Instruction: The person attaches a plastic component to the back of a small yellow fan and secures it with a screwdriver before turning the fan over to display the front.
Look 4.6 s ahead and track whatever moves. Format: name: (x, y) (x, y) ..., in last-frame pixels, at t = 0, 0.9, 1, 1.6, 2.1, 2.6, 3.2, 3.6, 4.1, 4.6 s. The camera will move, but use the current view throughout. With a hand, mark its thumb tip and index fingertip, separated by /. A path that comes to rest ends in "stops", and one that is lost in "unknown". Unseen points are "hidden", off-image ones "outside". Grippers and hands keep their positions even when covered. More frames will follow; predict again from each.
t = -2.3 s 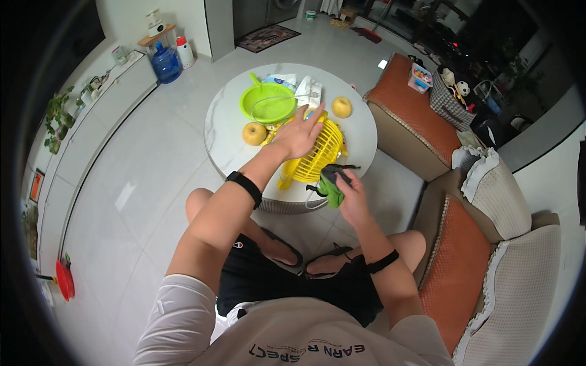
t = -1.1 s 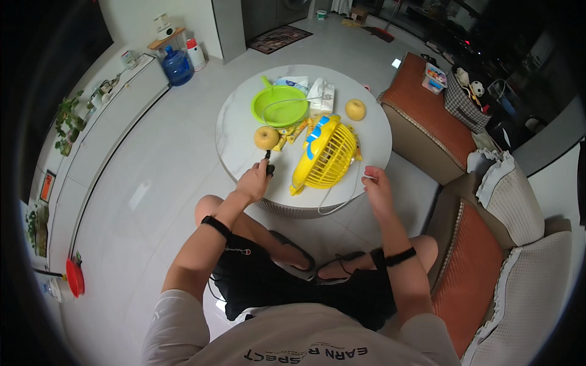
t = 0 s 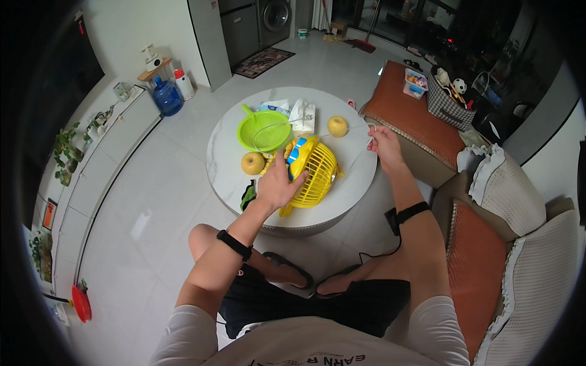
yellow and blue cartoon fan with cord: (310, 172) (294, 178) (289, 179) (311, 165) (334, 152) (331, 186) (366, 165) (420, 130) (427, 120) (384, 124)
left hand: (304, 171)/(283, 156) (286, 167)/(268, 166) (285, 166)/(268, 166) (305, 156)/(282, 153) (331, 145)/(301, 140) (337, 154)/(312, 149) (303, 169)/(302, 137) (338, 175)/(340, 136) (356, 184)/(349, 174) (335, 170)/(330, 151)
right hand: (372, 130)/(370, 130) (398, 57)/(380, 56) (379, 75)/(362, 71) (295, 203)/(311, 177) (317, 177)/(336, 165) (335, 165)/(352, 160) (408, 159)/(419, 145) (476, 145)/(478, 122) (477, 137)/(478, 119) (424, 131)/(429, 121)

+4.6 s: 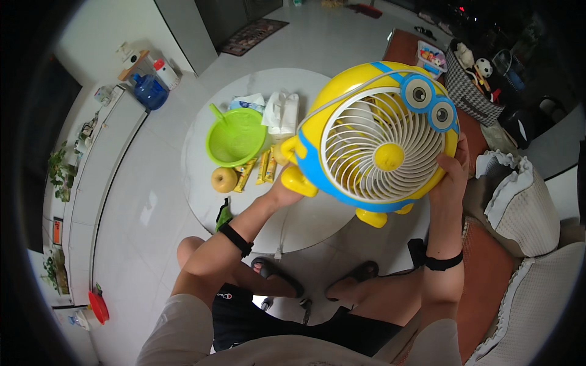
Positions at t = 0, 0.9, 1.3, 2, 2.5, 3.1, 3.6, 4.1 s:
yellow and blue cartoon fan with cord: (380, 142) (398, 191) (496, 205) (574, 231) (574, 221) (573, 224) (566, 220) (567, 221)
left hand: (319, 187)/(314, 161) (313, 158)/(312, 167) (418, 131)/(420, 142) (546, 198)/(543, 204) (549, 200)/(549, 205) (548, 204)/(546, 206) (537, 196)/(536, 199) (528, 204)/(527, 202)
right hand: (440, 153)/(449, 137) (433, 202)/(442, 185) (515, 230)/(523, 209) unknown

